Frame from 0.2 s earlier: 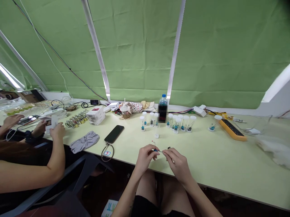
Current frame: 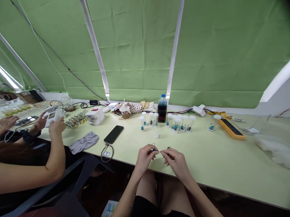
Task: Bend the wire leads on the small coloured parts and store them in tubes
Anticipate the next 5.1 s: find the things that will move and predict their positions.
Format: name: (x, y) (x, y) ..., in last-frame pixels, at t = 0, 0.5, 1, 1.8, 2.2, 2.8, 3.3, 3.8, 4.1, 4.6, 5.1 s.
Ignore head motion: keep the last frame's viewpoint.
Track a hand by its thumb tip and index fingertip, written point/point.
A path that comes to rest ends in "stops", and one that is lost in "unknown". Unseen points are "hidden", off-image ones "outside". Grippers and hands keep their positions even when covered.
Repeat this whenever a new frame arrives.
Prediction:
small metal hex key: (160, 152) (160, 152) (159, 152) (163, 151) (162, 151) (159, 151) (160, 152) (161, 153) (161, 155) (160, 157) (158, 158)
right hand: (164, 153)/(160, 155) (164, 153)/(161, 153) (164, 158)/(159, 152) (171, 150)/(167, 150) (170, 153)/(164, 151) (167, 156)/(159, 151) (167, 157)/(160, 152) (167, 158)/(160, 153) (166, 155)/(160, 153) (162, 152)/(164, 153) (160, 152)/(162, 153)

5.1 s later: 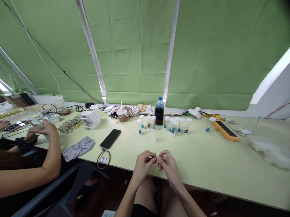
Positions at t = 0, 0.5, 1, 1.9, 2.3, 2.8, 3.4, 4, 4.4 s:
small blue part with wire lead: (153, 157) (152, 159) (154, 162) (155, 161) (156, 165) stops
small metal hex key: (157, 163) (157, 165) (158, 165) (159, 158) (159, 158) (161, 157) (161, 162) (159, 166) (159, 167)
left hand: (157, 158)/(158, 160) (156, 159)/(157, 161) (157, 162)/(158, 164) (157, 165)/(157, 163) (158, 165)/(160, 166) (160, 165)/(160, 166) (160, 168)/(160, 169) (157, 169)/(156, 165) (156, 167)/(156, 165)
right hand: (159, 156)/(161, 157) (164, 166)/(158, 160) (162, 168)/(158, 163) (162, 162)/(159, 165) (161, 161)/(160, 169) (166, 167)/(159, 162) (165, 172)/(159, 168) (165, 170)/(159, 167) (161, 166)/(158, 168)

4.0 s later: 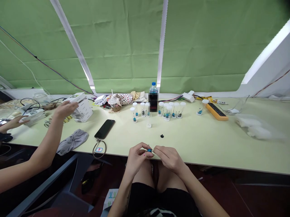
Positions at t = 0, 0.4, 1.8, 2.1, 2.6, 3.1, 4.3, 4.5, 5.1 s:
small blue part with wire lead: (149, 151) (148, 151) (148, 150) (148, 151) (145, 148) (147, 149) (145, 149) stops
left hand: (152, 154)/(151, 151) (150, 153)/(150, 150) (148, 151)/(149, 148) (148, 152)/(149, 149) (148, 149)/(149, 150) (150, 150)/(151, 150) (148, 151)/(149, 151) stops
right hand: (159, 154)/(153, 152) (155, 151)/(152, 153) (160, 153)/(159, 153) (160, 154)/(158, 153) (158, 153)/(154, 153) (159, 150)/(158, 156) (158, 153)/(151, 151) (156, 151)/(152, 152) (158, 154)/(151, 146)

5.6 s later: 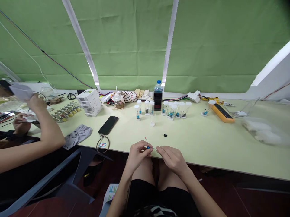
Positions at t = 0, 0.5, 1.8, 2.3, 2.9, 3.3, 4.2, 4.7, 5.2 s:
small blue part with wire lead: (148, 148) (147, 147) (147, 147) (147, 147) (148, 147) (148, 147) (143, 142) (146, 138) (150, 134)
small metal hex key: (155, 149) (154, 149) (153, 148) (152, 149) (153, 149) (153, 149) (160, 142) (163, 143) hidden
small black knob: (165, 135) (165, 135) (165, 135) (165, 135) (165, 135) (165, 135) (165, 135) (165, 135) (157, 137)
left hand: (153, 150)/(153, 150) (152, 149)/(153, 151) (151, 149)/(151, 148) (150, 148)/(151, 148) (149, 151)/(151, 147) (150, 149)/(152, 147) (142, 141)/(145, 138) (144, 137)/(145, 136) (149, 135)/(149, 132)
right hand: (160, 153)/(156, 149) (158, 150)/(155, 151) (158, 151)/(153, 150) (155, 149)/(152, 153) (156, 150)/(153, 153) (156, 149)/(153, 153) (164, 144)/(161, 143) (167, 135)/(166, 134) (159, 137)/(157, 137)

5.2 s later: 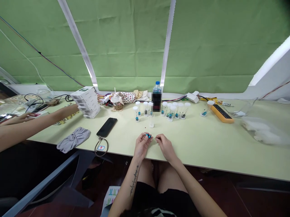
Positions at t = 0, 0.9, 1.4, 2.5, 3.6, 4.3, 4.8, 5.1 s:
small black knob: (156, 139) (153, 140) (152, 140) (151, 141) (151, 141) (150, 139) (150, 142) (149, 141)
right hand: (158, 139)/(156, 139) (153, 142)/(151, 141) (153, 143)/(150, 139) (153, 144)/(151, 141) stops

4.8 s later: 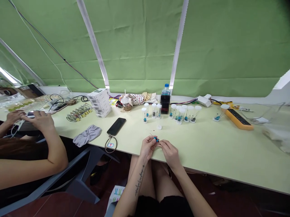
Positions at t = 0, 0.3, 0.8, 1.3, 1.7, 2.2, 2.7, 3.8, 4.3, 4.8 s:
small blue part with wire lead: (156, 139) (156, 139) (155, 138) (153, 134) stops
left hand: (156, 140)/(156, 138) (156, 140)/(156, 138) (156, 139)/(155, 137) (153, 135)/(152, 133) (153, 135)/(153, 133) stops
right hand: (161, 146)/(157, 143) (160, 145)/(158, 143) (160, 144)/(158, 142) (158, 140)/(155, 136) (159, 142)/(156, 137) (159, 141)/(157, 137) (159, 142)/(157, 136) (160, 140)/(157, 135) (158, 140)/(157, 135) (159, 140)/(158, 137)

